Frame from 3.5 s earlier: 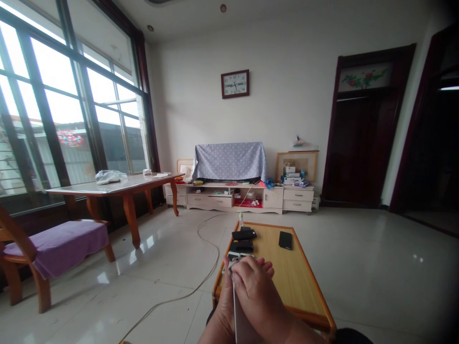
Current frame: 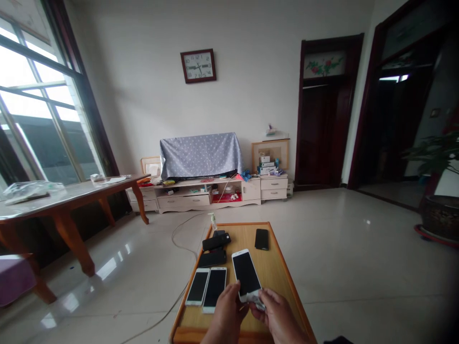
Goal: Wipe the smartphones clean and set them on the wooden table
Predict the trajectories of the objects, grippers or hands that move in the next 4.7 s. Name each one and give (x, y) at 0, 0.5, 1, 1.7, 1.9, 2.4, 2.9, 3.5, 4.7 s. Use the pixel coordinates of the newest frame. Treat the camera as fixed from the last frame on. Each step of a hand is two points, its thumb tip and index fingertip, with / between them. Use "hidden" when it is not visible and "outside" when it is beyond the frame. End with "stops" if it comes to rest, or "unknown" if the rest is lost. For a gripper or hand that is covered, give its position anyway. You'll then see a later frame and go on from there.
white smartphone with silver back: (246, 274) (257, 258) (260, 246) (261, 237) stops
small grey-white wipe: (254, 299) (265, 273) (273, 266) (275, 261) (274, 261) (268, 261) (250, 280) (245, 292) (252, 301)
large white smartphone: (215, 289) (215, 289) (215, 289) (215, 289) (215, 289) (215, 289) (215, 289) (215, 289) (242, 288)
left hand: (241, 280)/(240, 289) (259, 268)/(255, 269) (257, 243)/(259, 247) (262, 235)/(261, 237) (262, 233)/(261, 236) (261, 243)/(261, 249) (247, 278)/(246, 278) (222, 304)/(219, 288) (234, 284)/(234, 280)
right hand: (258, 288)/(254, 295) (268, 265)/(263, 272) (274, 259)/(272, 264) (275, 255)/(273, 260) (274, 254)/(273, 260) (271, 257)/(268, 257) (252, 272)/(253, 276) (244, 284)/(246, 291) (246, 285)/(244, 290)

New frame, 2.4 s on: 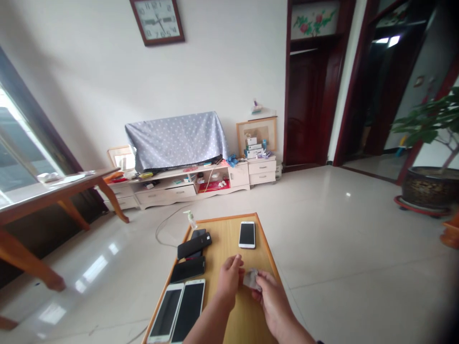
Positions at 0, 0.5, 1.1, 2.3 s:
small grey-white wipe: (252, 280) (225, 319) (217, 343) outside
large white smartphone: (189, 311) (189, 311) (189, 311) (220, 316)
left hand: (241, 256)/(243, 260) (219, 318)/(220, 316) outside/(181, 335) outside/(200, 327)
right hand: (255, 276)/(252, 273) (226, 309)/(230, 309) (214, 333)/(219, 336) outside

